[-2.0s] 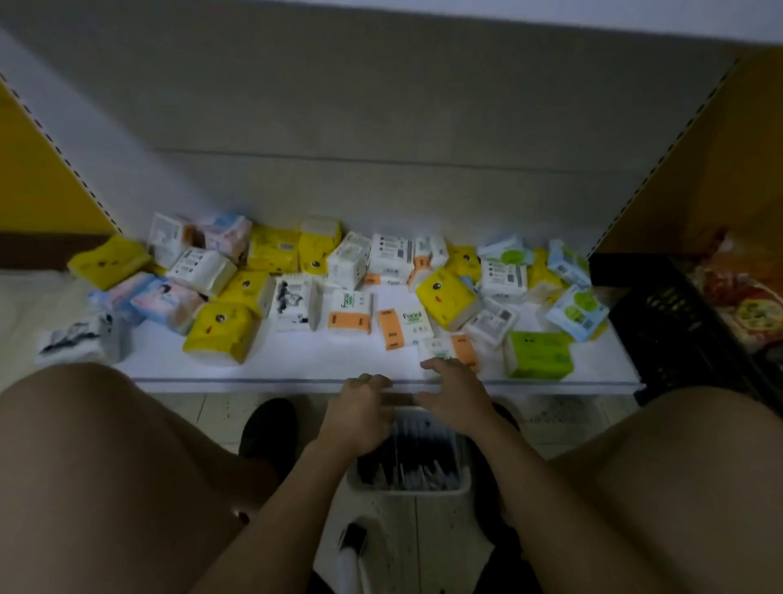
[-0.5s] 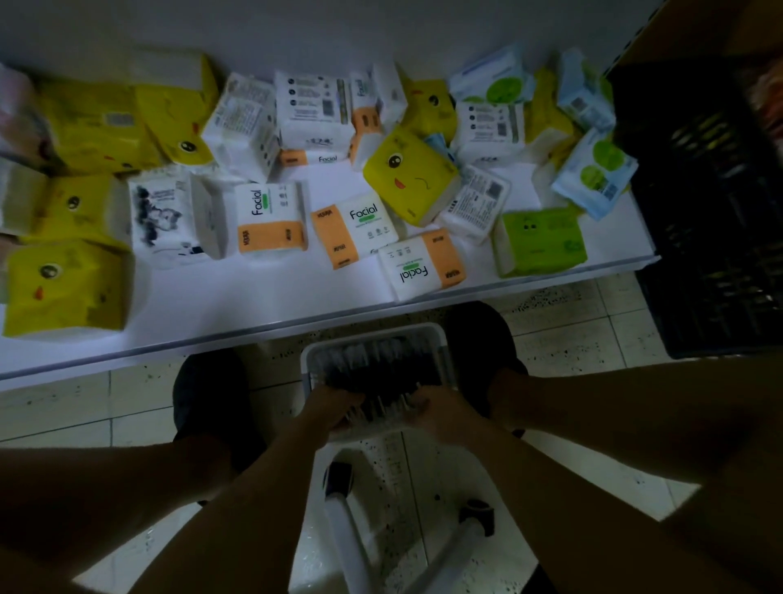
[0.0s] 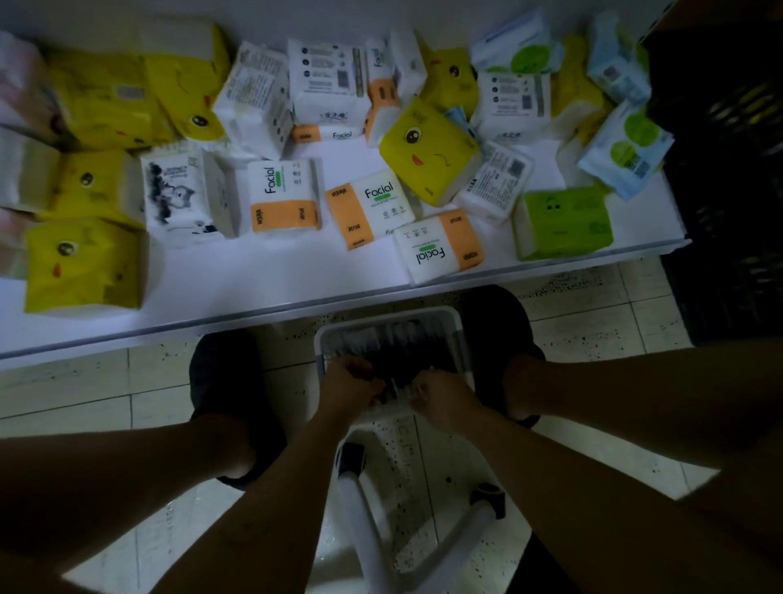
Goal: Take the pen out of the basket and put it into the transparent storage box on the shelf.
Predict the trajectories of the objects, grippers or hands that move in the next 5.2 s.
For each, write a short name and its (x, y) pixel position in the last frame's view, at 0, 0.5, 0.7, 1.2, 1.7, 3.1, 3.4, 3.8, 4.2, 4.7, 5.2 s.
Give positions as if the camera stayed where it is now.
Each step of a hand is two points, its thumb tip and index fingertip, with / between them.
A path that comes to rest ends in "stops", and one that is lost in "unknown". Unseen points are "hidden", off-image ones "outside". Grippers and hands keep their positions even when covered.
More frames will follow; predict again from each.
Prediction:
black pen with clear cap: hidden (351, 378) (355, 380) (342, 378) (358, 369) (396, 273) hidden hidden hidden hidden hidden
black pen with clear cap and pale label: hidden hidden hidden hidden (414, 360) (468, 239) hidden hidden hidden hidden hidden
left hand: (379, 387)/(371, 370) (371, 420)/(344, 347) (365, 413)/(351, 353) (347, 371)/(354, 361) (351, 378)/(363, 373) (426, 177)/(469, 14) unknown
right hand: (412, 397)/(413, 388) (391, 399)/(401, 395) (392, 388)/(404, 389) (399, 394)/(408, 387) (409, 396)/(414, 356) (496, 195)/(468, 208) unknown

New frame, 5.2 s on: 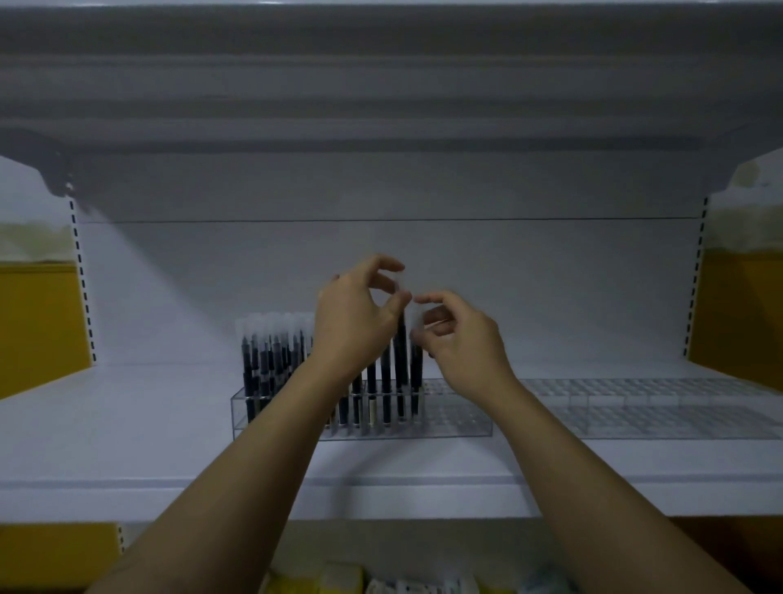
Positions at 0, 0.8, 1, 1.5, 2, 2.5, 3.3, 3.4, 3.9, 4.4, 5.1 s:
black pen with clear cap: (401, 339) (398, 359) (400, 370) stops
left hand: (410, 288)/(405, 267) (410, 312)/(404, 291) (405, 330)/(400, 307) (397, 360)/(397, 305) (425, 509)/(417, 443) outside outside outside outside outside outside
right hand: (410, 327)/(412, 299) (427, 377)/(417, 301) (431, 380)/(421, 304) (416, 383)/(451, 304) (454, 507)/(468, 415) outside outside outside outside outside outside

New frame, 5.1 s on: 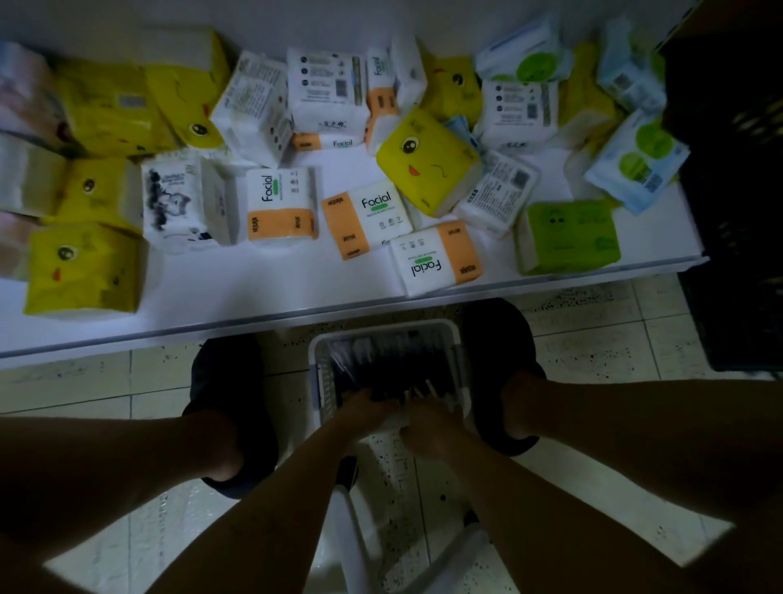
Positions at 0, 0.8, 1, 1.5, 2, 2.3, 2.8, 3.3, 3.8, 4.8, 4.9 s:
black pen with clear cap: hidden (330, 391) (336, 393) (346, 392) (333, 386) (291, 413) hidden hidden hidden hidden hidden
black pen with clear cap: hidden hidden (421, 387) (403, 393) (385, 380) (374, 370) hidden hidden hidden hidden hidden
left hand: (399, 397)/(392, 384) (351, 408)/(346, 394) (345, 398)/(353, 395) (352, 385)/(359, 387) (323, 345)/(336, 337) (298, 298)/(309, 283) unknown
right hand: (406, 424)/(400, 391) (401, 405)/(410, 409) (417, 413)/(416, 413) (397, 389)/(405, 424) (384, 375)/(382, 397) (382, 327)/(360, 320) unknown

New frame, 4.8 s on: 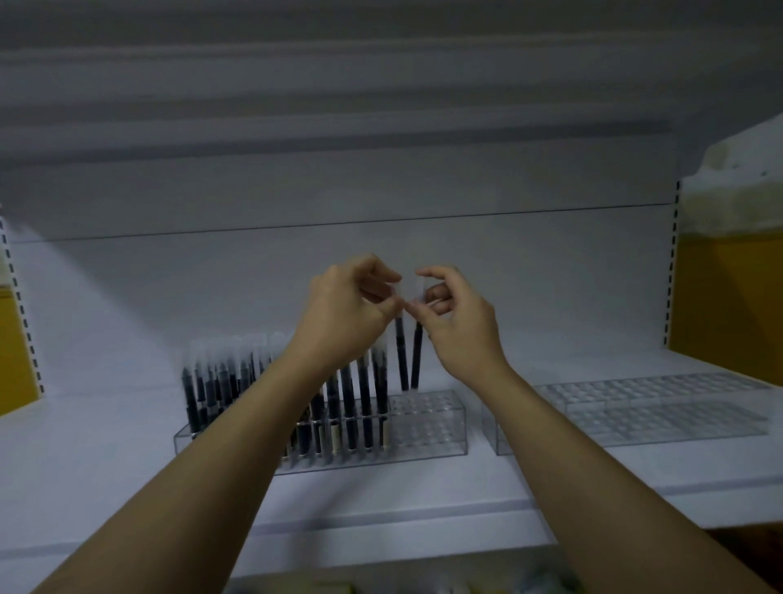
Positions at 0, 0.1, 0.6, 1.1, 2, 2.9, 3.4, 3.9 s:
black pen with clear cap: (400, 339) (400, 340) (393, 364) (393, 375) (393, 386) stops
black pen with clear cap: (417, 339) (417, 336) (411, 373) (409, 377) (408, 388) stops
left hand: (406, 296)/(400, 281) (404, 295)/(399, 282) (397, 315)/(395, 308) (389, 326)/(391, 319) (414, 474)/(408, 411) outside outside outside
right hand: (406, 300)/(415, 272) (407, 298)/(417, 271) (398, 334)/(400, 303) (404, 372)/(398, 307) (429, 488)/(440, 395) outside outside outside

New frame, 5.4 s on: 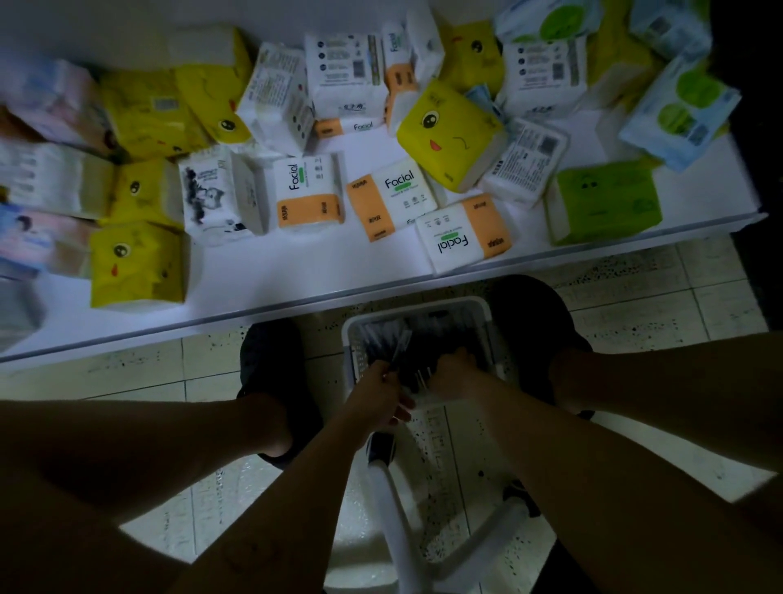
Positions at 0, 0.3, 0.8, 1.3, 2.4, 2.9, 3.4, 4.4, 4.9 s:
black pen with clear cap: (391, 365) (399, 367) (387, 344) (363, 265) hidden hidden hidden hidden hidden
black pen with clear cap and pale label: hidden (447, 358) (441, 331) (445, 252) hidden hidden hidden hidden hidden
left hand: (393, 373)/(400, 370) (397, 393)/(404, 387) (381, 368)/(400, 375) (345, 271)/(367, 283) unknown
right hand: (431, 384)/(444, 364) (438, 366)/(447, 377) (446, 351)/(437, 352) (428, 269)/(424, 234) unknown

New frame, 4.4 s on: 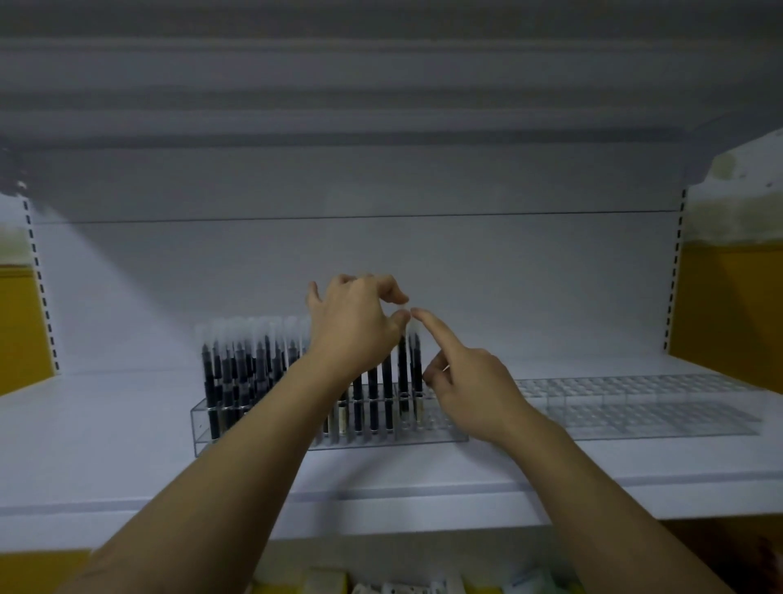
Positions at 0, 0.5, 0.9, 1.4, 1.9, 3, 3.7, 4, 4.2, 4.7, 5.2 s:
left hand: (408, 299)/(401, 292) (408, 326)/(401, 292) (405, 427)/(399, 378) outside outside outside outside outside outside outside outside
right hand: (429, 364)/(414, 299) (421, 375)/(428, 296) (422, 435)/(428, 359) outside outside outside outside outside outside outside outside

